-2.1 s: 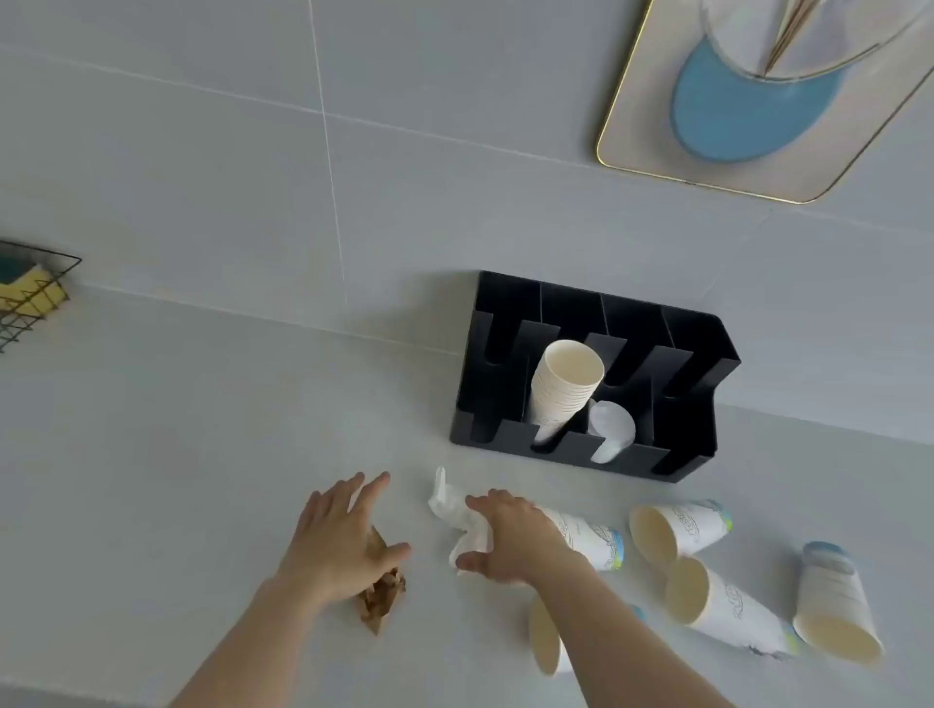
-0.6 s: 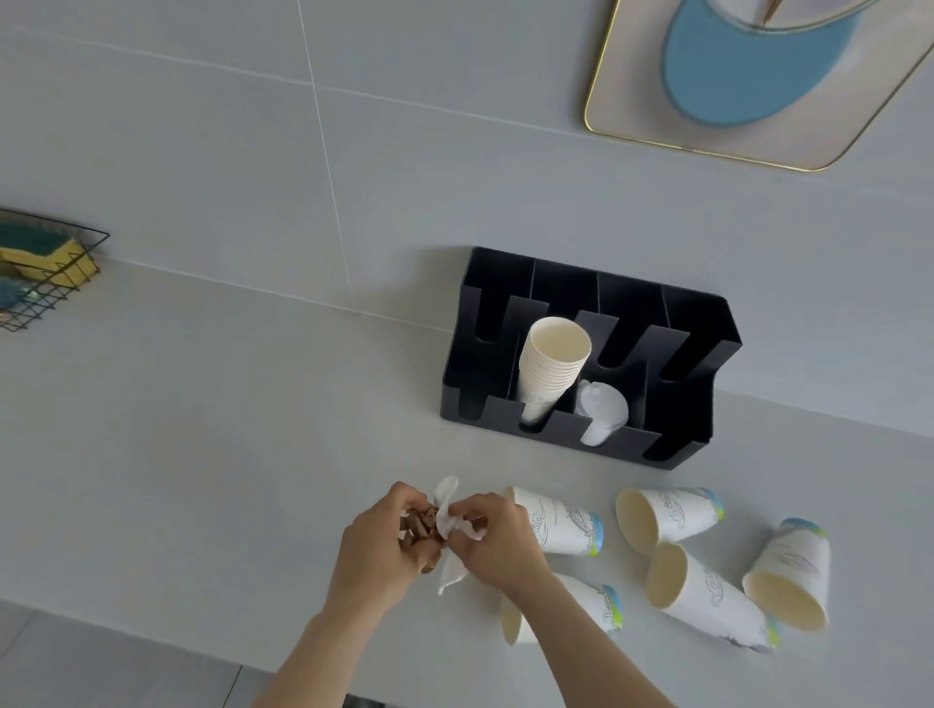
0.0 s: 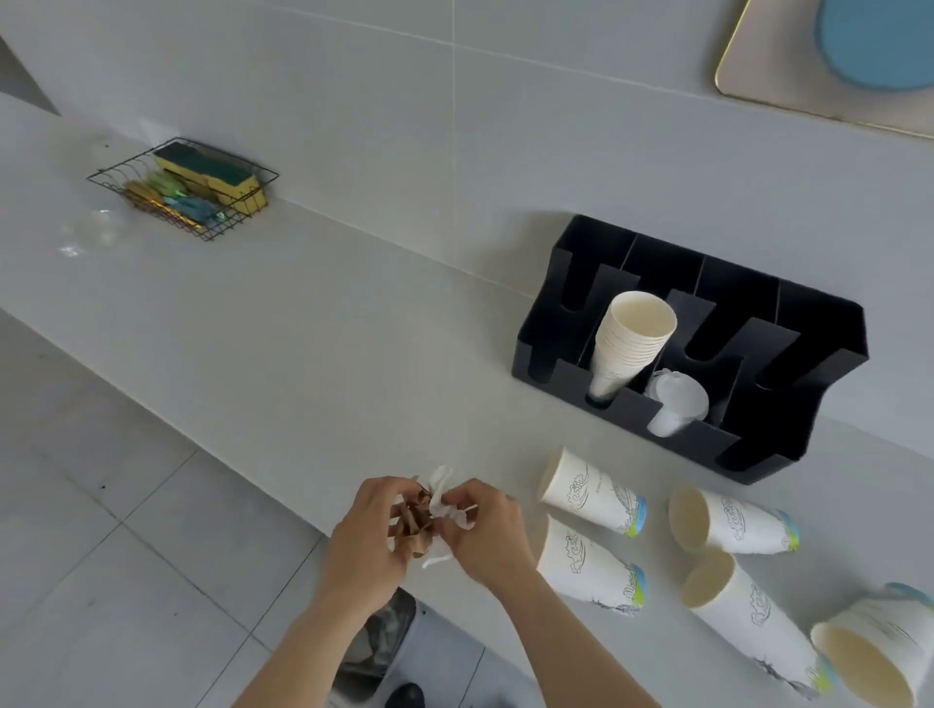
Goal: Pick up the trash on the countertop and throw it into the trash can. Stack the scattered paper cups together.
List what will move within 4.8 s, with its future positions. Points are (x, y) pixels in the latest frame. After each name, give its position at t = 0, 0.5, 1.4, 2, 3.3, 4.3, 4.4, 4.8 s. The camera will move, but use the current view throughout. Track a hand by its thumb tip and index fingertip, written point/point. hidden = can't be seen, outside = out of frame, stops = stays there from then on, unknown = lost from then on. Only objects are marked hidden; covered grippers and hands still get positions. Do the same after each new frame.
crumpled brown paper: (413, 515) (257, 589) (317, 641) (314, 610) hidden hidden hidden hidden
crumpled white tissue: (444, 511) (294, 573) (336, 627) (331, 604) hidden hidden hidden hidden
white printed paper cup: (587, 568) (587, 568) (587, 568) (587, 568) (587, 568) (587, 568) (567, 562) (520, 512)
left hand: (418, 539)/(421, 492) (277, 607)/(263, 558) (325, 657)/(314, 623) (315, 640)/(294, 606) (392, 529)/(373, 452) (534, 619)/(568, 538) (524, 602)/(555, 540) (499, 533)/(529, 471)
right hand: (438, 517)/(442, 505) (292, 579)/(287, 562) (340, 634)/(333, 624) (334, 633)/(343, 596) (444, 536)/(464, 487) (631, 588)/(648, 554) (622, 571)/(639, 538) (577, 508)/(602, 459)

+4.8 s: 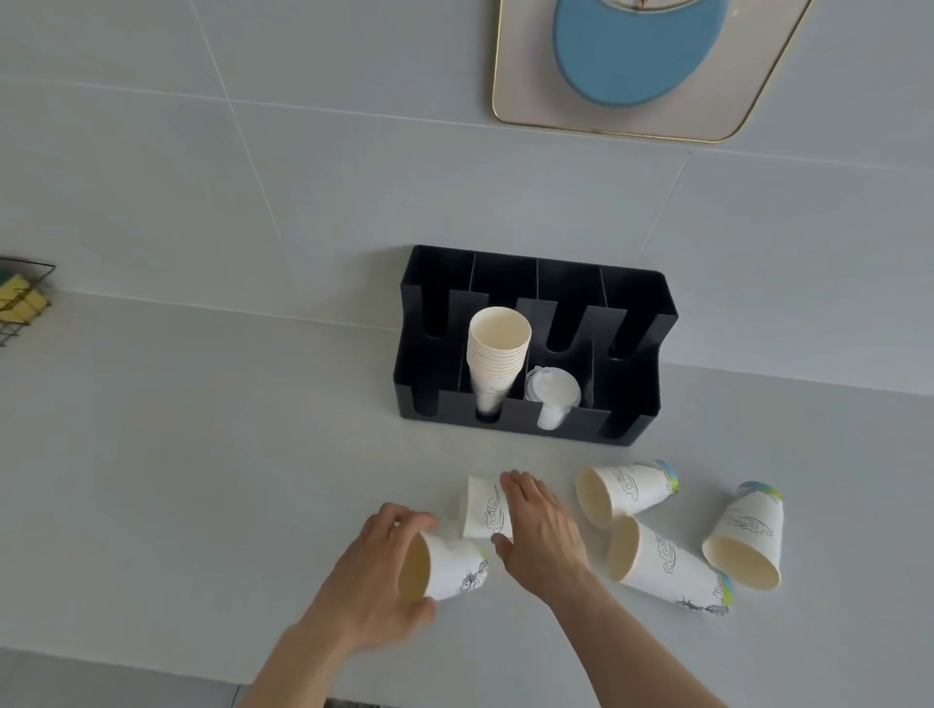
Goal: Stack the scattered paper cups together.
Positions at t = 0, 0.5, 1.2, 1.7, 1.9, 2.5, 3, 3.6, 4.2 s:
white printed paper cup: (442, 568) (425, 523) (458, 531) (461, 533) (468, 524) (488, 511) (489, 508) (478, 511) (489, 509)
white printed paper cup: (492, 508) (492, 504) (474, 485) (474, 511) (477, 508) (490, 498) (491, 501) hidden hidden
white printed paper cup: (625, 491) (625, 491) (625, 491) (625, 491) (625, 491) (603, 485) (524, 434) (494, 492) (498, 492)
white printed paper cup: (667, 566) (667, 566) (667, 566) (667, 566) (667, 566) (667, 566) (667, 566) (667, 566) (635, 574)
left hand: (427, 601)/(439, 522) (444, 566)/(425, 466) (490, 562)/(464, 475) (496, 562)/(465, 475) (497, 559)/(470, 473) (512, 542)/(481, 466) (517, 543)/(484, 464) (515, 541)/(477, 452) (511, 537)/(485, 457)
right hand: (496, 535)/(504, 477) (482, 529)/(500, 480) (455, 525)/(496, 466) (471, 533)/(497, 470) (536, 498)/(554, 459) (613, 502)/(591, 450) (515, 469)/(543, 411) (483, 520)/(530, 448) (652, 574)/(639, 486)

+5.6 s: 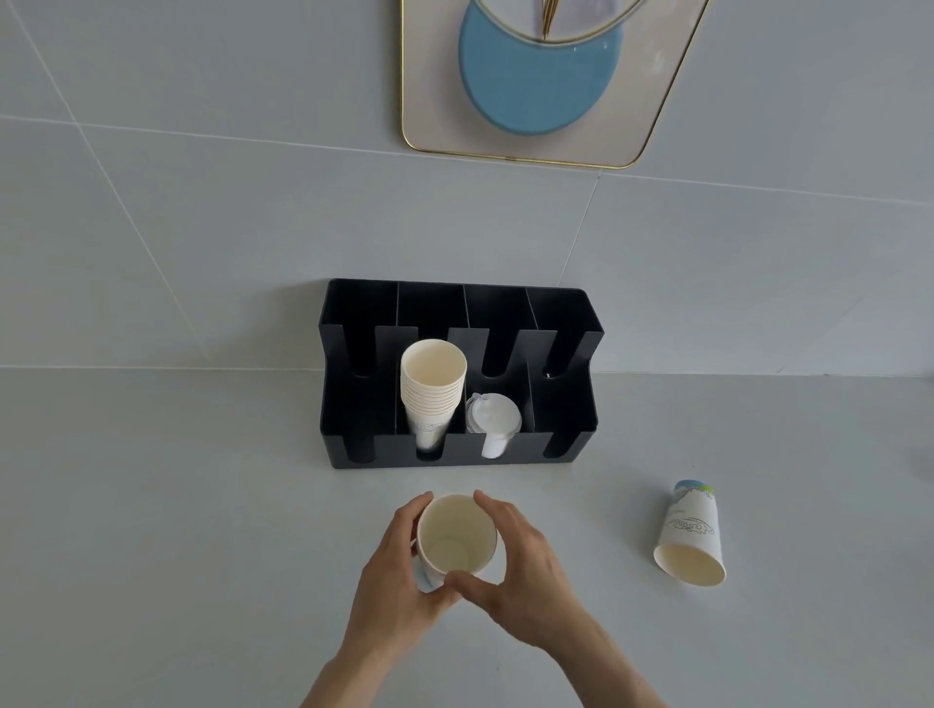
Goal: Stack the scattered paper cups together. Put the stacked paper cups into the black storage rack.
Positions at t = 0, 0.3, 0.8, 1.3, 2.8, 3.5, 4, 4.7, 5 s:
white printed paper cup: (442, 568) (461, 565) (561, 549) (582, 539) (530, 556) (529, 524) (492, 335) (441, 355) hidden
white printed paper cup: (455, 539) (478, 536) (610, 515) (648, 504) hidden hidden hidden hidden hidden
white printed paper cup: (690, 534) (690, 534) (697, 542) (678, 529) (530, 520) (529, 480) (489, 263) (440, 314) (433, 342)
left hand: (475, 588)/(433, 498) (490, 590)/(449, 496) (584, 577)/(548, 484) (608, 571)/(562, 483) (512, 529)/(485, 503) (499, 472)/(505, 488) (459, 234)/(454, 261) (415, 298)/(410, 314) (402, 338)/(406, 342)
right hand: (447, 572)/(477, 488) (503, 539)/(531, 477) (744, 563)/(690, 499) (707, 576)/(676, 506) (567, 517)/(567, 496) (570, 477)/(553, 484) (533, 247)/(527, 268) (477, 307)/(470, 313) (466, 339)/(460, 341)

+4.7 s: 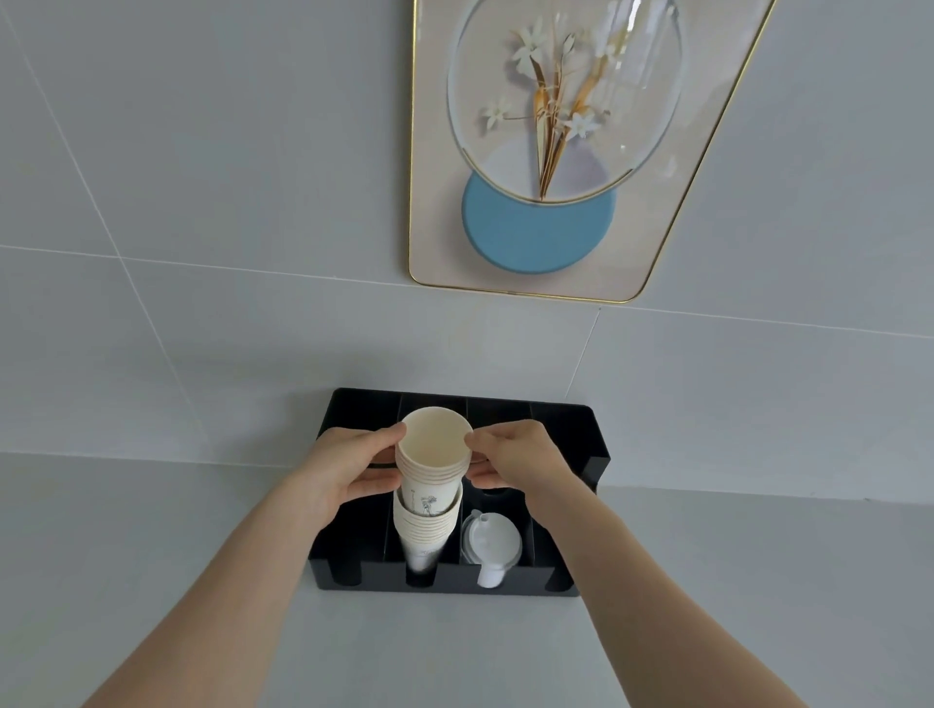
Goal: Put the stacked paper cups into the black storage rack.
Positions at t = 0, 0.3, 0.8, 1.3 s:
white printed paper cup: (433, 445) (427, 469) stops
left hand: (409, 429)/(405, 442) (395, 464)/(400, 467) (398, 472)/(397, 469) (391, 462)/(391, 462)
right hand: (472, 439)/(465, 443) (461, 467)/(455, 468) (462, 471)/(459, 471) (474, 469)/(483, 490)

